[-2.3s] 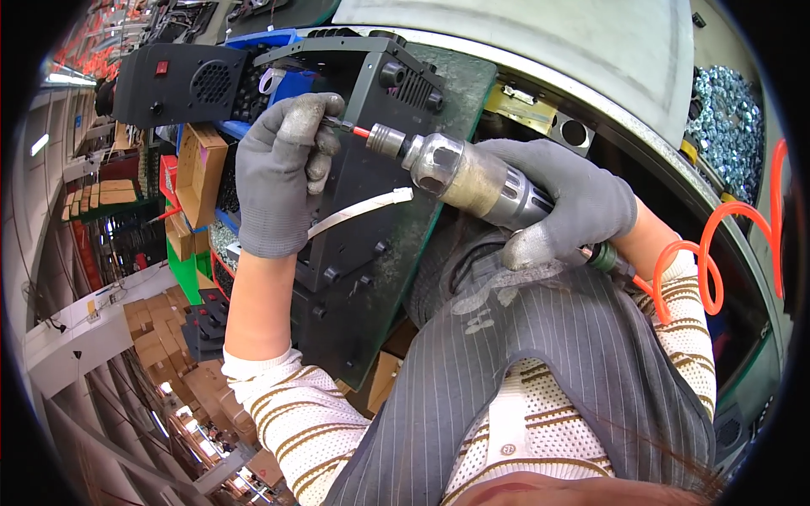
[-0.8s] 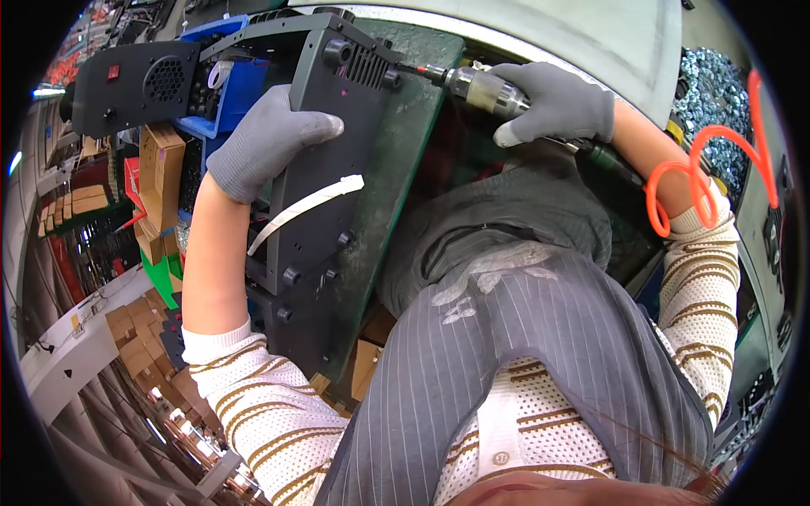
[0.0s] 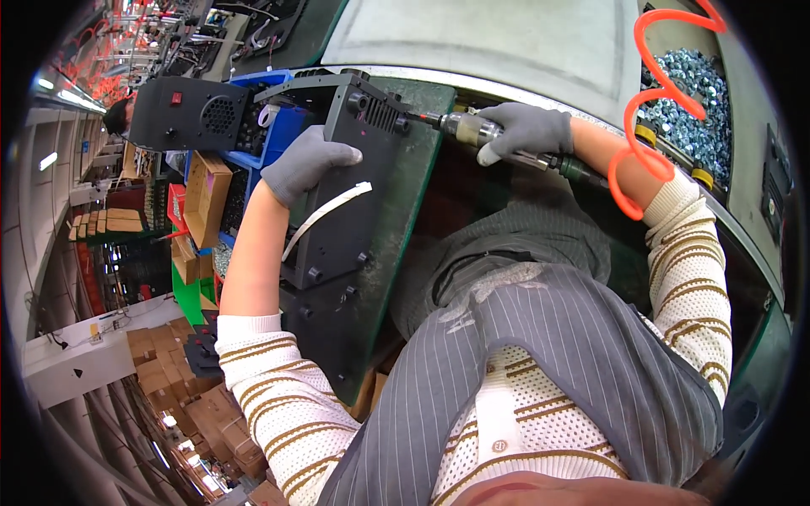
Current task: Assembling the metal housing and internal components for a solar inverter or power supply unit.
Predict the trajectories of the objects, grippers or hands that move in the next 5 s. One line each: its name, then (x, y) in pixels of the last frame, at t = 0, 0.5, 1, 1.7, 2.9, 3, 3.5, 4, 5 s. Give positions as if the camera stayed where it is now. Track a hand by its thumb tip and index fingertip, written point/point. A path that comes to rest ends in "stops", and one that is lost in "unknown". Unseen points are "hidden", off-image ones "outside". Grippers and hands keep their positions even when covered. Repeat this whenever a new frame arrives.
pneumatic screwdriver: (496, 137) (508, 176) (507, 176) (480, 264) (426, 309) (417, 308) (409, 306) (398, 303) (457, 257)
black metal housing: (342, 177) (342, 176) (364, 174) stops
black metal housing: (323, 331) (323, 331) (323, 331) (323, 331) (323, 331) (323, 331) (318, 308) (317, 285) (326, 319)
left hand: (358, 153)/(365, 150) (351, 158)/(324, 166) (329, 204)/(341, 229) (386, 270)/(395, 249) (337, 308)/(360, 284) (342, 316)/(367, 300) (297, 300)/(297, 313) (303, 273)/(306, 297) (359, 307)/(360, 299)
right hand: (488, 166)/(481, 136) (499, 204)/(488, 173) (500, 199)/(495, 172) (489, 304)/(470, 256) (445, 352)/(428, 315) (431, 349)/(413, 311) (418, 345)/(409, 306) (398, 333)/(399, 296) (464, 282)/(452, 242)

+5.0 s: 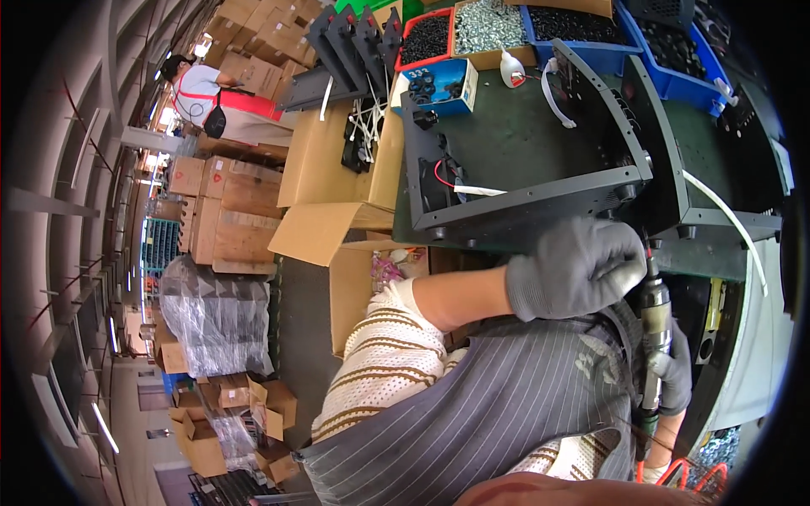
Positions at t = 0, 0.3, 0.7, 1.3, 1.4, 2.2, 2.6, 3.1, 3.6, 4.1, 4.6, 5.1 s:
pneumatic screwdriver: (656, 331) (642, 331) (645, 338) (638, 338) (639, 338) (640, 328) (634, 314) (638, 310) (639, 307) (643, 325) (633, 337) (626, 338)
left hand: (633, 272)/(635, 266) (613, 254)/(624, 262) (616, 239)/(629, 244) (630, 236)/(640, 252) (628, 236)/(639, 252) (610, 266)/(621, 242) (600, 198)/(588, 170) (606, 200)/(587, 189) (586, 202)/(587, 178) (612, 270)/(596, 248) (586, 218)/(603, 231) (604, 222)/(617, 234)
right hand: (656, 361)/(650, 309) (629, 350)/(641, 310) (639, 359)/(641, 320) (638, 374)/(629, 327) (640, 373)/(629, 326) (628, 349)/(629, 309) (617, 339)/(622, 298) (621, 335)/(626, 288) (621, 325)/(628, 286) (622, 350)/(635, 304) (621, 375)/(623, 320) (613, 377)/(612, 322)

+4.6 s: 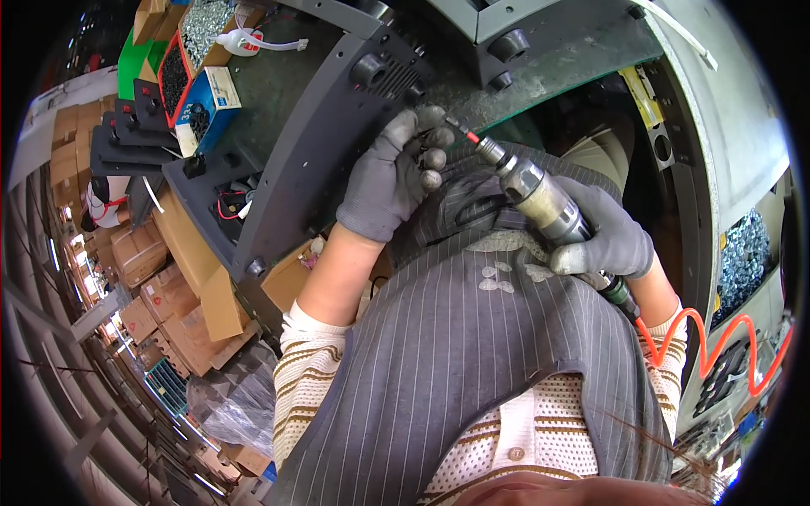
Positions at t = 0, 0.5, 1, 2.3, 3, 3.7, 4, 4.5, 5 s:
pneumatic screwdriver: (551, 210) (546, 217) (550, 219) (526, 167) (539, 175) (538, 169) (547, 185) (700, 260) (677, 200)
black metal housing: (532, 25) (532, 25) (532, 25) (532, 25) (532, 25) (532, 25) (532, 25) outside hidden
black metal housing: (310, 139) (310, 139) (310, 139) (319, 130) stops
left hand: (403, 116)/(437, 112) (416, 110)/(450, 107) (421, 118)/(455, 110) (400, 84)/(395, 88) (180, 55)/(193, 35) (148, 58)/(153, 52) outside outside unknown
right hand: (555, 274)/(530, 190) (546, 279)/(518, 201) (554, 279)/(516, 212) (507, 200)/(508, 159) (541, 221)/(519, 164) (541, 217)/(523, 167) (531, 218)/(524, 179) (692, 236)/(678, 238) (667, 201)/(666, 184)

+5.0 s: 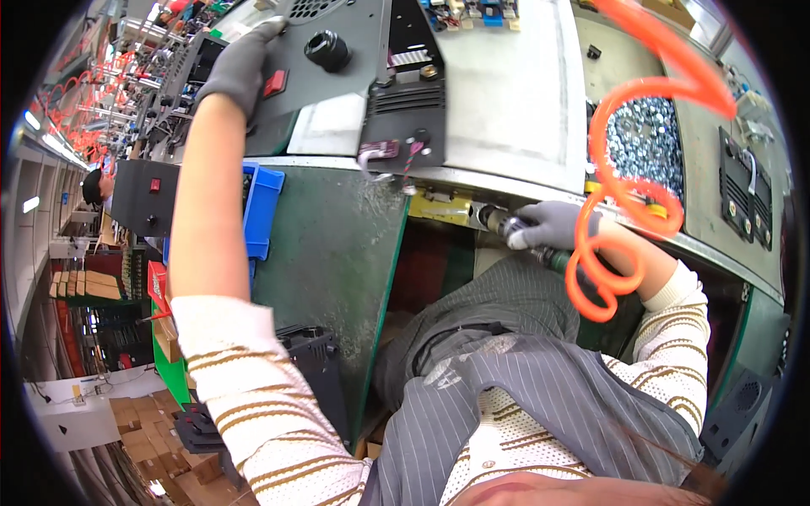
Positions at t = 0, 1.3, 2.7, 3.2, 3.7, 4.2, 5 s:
pneumatic screwdriver: (525, 235) (489, 205) stops
black metal housing: (361, 70) (452, 50) (319, 70) stops
black metal housing: (314, 373) (335, 344) (331, 36) (292, 60) stops
red and black rocker switch: hidden hidden hidden hidden (585, 104) (578, 100) (569, 96)
left hand: (278, 20)/(286, 28) (327, 434)/(311, 418) (302, 58)/(339, 52) (348, 207)/(340, 189) (331, 210)/(326, 193) stops
right hand: (520, 246)/(525, 224) (505, 76)/(502, 63) (619, 141)/(637, 124) (603, 160)/(614, 142) (532, 156)/(548, 141) (575, 140)/(561, 109) (579, 111)/(560, 92)

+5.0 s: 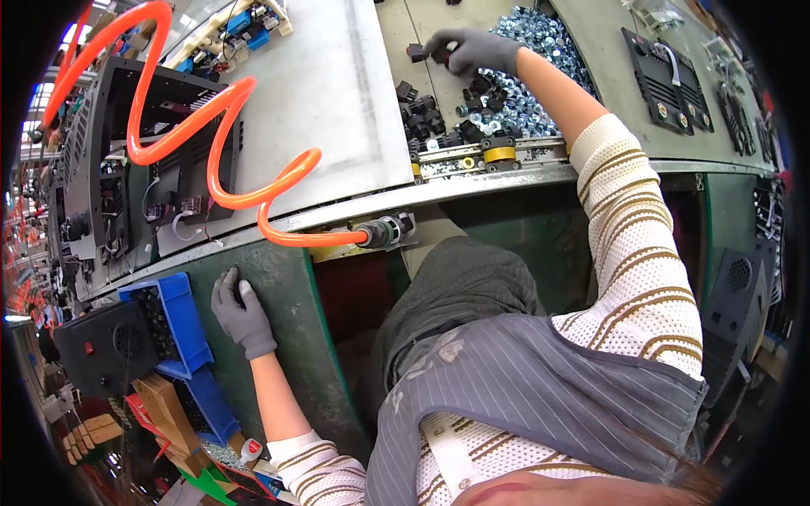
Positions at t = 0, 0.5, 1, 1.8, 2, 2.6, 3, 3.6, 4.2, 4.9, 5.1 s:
red and black rocker switch: (440, 54) hidden hidden hidden hidden hidden (392, 50) (305, 104) stops
red and black rocker switch: (415, 52) (411, 55) hidden hidden hidden hidden hidden (296, 131) stops
right hand: (456, 67)/(428, 54) (426, 67)/(413, 54) (468, 63)/(460, 51) (475, 65)/(474, 57) (477, 64)/(477, 56) (473, 65)/(473, 58) (394, 71)/(391, 56) (426, 40)/(425, 15) (509, 61)/(509, 40) (397, 95)/(381, 100) (430, 74)/(411, 76)

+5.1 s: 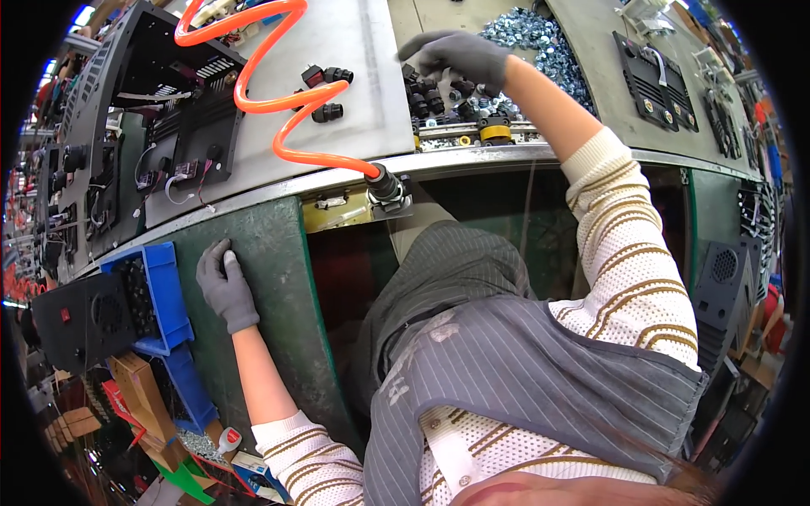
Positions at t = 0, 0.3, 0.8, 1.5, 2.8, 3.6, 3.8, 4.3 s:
gray conveyor pallet board: (639, 82) (648, 77) (610, 61) (514, 70) (508, 72) (539, 62) (545, 57) (545, 57)
left hand: (231, 257)/(227, 245) (228, 258)/(225, 247) (227, 257)/(224, 246) (228, 255)/(225, 244) (236, 301)/(231, 285) (152, 396)/(142, 401) (163, 381)/(151, 384) (148, 386)/(147, 391)
right hand: (429, 58)/(411, 61) (582, 69)/(589, 56) (531, 62)/(530, 51) (587, 33)/(597, 31) (599, 69)/(593, 56) (603, 48)/(594, 58) stops

